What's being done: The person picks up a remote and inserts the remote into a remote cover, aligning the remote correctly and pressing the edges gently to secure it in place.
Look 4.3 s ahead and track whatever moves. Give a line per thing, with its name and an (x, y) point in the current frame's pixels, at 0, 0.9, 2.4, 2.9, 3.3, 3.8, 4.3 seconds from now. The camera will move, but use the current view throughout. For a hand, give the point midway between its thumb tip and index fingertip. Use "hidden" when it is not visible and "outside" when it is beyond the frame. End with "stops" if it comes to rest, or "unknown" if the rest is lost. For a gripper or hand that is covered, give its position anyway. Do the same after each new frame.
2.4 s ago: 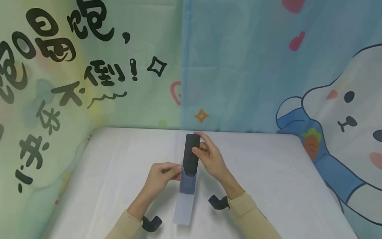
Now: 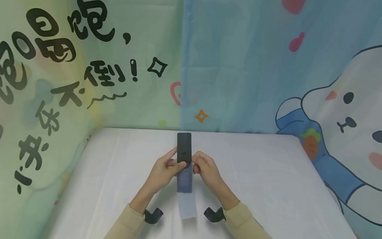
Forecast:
black remote control: (184, 163) (188, 165) (191, 168) (185, 167) (181, 167) (179, 168) (178, 163)
left hand: (195, 152) (197, 157) (198, 160) (195, 151) (191, 147) (191, 148) (188, 145)
right hand: (205, 158) (202, 138) (203, 141) (203, 144) (203, 165) (201, 158) (199, 157)

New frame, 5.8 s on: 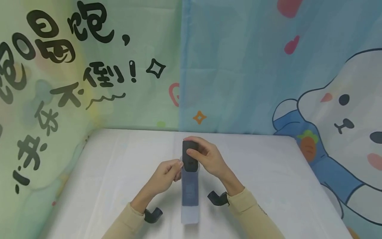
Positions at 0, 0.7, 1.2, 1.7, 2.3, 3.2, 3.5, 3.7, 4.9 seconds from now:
black remote control: (190, 173) (191, 171) (187, 170) (183, 166) (180, 172) (177, 172) (178, 174) (179, 175) (189, 172)
translucent remote cover: (190, 196) (189, 192) (186, 188) (184, 184) (179, 190) (177, 188) (177, 191) (178, 191) (190, 190)
left hand: (193, 166) (194, 163) (199, 151) (194, 146) (195, 149) (189, 149) (192, 152) (195, 153) (193, 163)
right hand: (199, 144) (201, 143) (202, 139) (202, 160) (204, 161) (198, 159) (197, 146) (195, 147) (198, 143)

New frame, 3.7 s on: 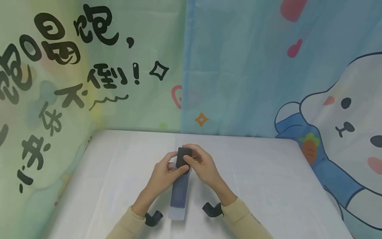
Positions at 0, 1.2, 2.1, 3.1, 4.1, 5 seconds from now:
black remote control: (181, 177) (191, 174) (190, 172) (185, 169) (181, 175) (186, 175)
translucent remote cover: (179, 194) (191, 193) (188, 189) (184, 184) (179, 190) (186, 188)
left hand: (197, 156) (195, 165) (194, 157) (196, 146) (199, 151) (203, 149)
right hand: (197, 149) (200, 146) (201, 144) (207, 149) (205, 169) (208, 158)

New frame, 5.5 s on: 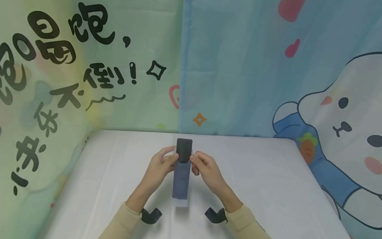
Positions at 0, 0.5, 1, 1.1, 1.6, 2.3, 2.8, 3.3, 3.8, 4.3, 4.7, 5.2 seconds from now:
black remote control: (182, 169) (185, 173) (185, 174) (184, 175) (184, 179) (181, 182) (184, 178) (185, 174) (182, 175) (180, 176) (180, 179) (185, 181)
translucent remote cover: (181, 183) (185, 187) (185, 187) (185, 189) (185, 192) (183, 193) (183, 189) (185, 183) (183, 185) (180, 185) (181, 188) (184, 189)
left hand: (191, 148) (193, 156) (191, 159) (189, 161) (188, 161) (184, 155) (188, 156) (194, 153) (193, 152) (195, 154) (195, 155) (200, 156)
right hand: (204, 159) (200, 144) (198, 146) (197, 147) (193, 152) (192, 156) (194, 153) (196, 149) (198, 150) (201, 166) (201, 166) (207, 155)

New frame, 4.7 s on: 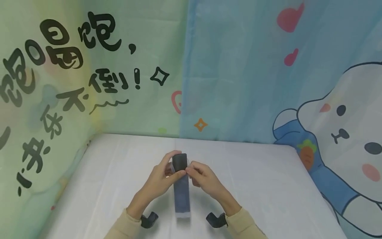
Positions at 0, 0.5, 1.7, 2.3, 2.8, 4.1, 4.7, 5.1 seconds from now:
translucent remote cover: (182, 192) (186, 193) (180, 191) (178, 188) (179, 193) (182, 189) (178, 186) (176, 185)
left hand: (196, 159) (201, 160) (195, 157) (188, 168) (188, 162) (197, 160) (193, 159) (193, 162)
right hand: (202, 170) (208, 159) (196, 154) (194, 154) (192, 158) (200, 154) (199, 162) (198, 167)

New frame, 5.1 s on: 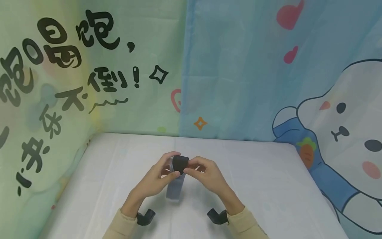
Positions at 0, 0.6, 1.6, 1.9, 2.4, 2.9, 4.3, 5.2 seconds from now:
black remote control: (177, 175) (179, 176) (181, 182) (178, 181) (177, 185) (181, 180) (187, 180) (186, 191)
translucent remote cover: (175, 183) (176, 183) (178, 188) (175, 187) (175, 190) (179, 185) (186, 186) (185, 198)
left hand: (193, 160) (196, 162) (199, 171) (198, 169) (200, 167) (202, 163) (197, 170) (192, 171)
right hand: (198, 165) (202, 166) (202, 176) (201, 171) (210, 164) (212, 160) (201, 159) (201, 164)

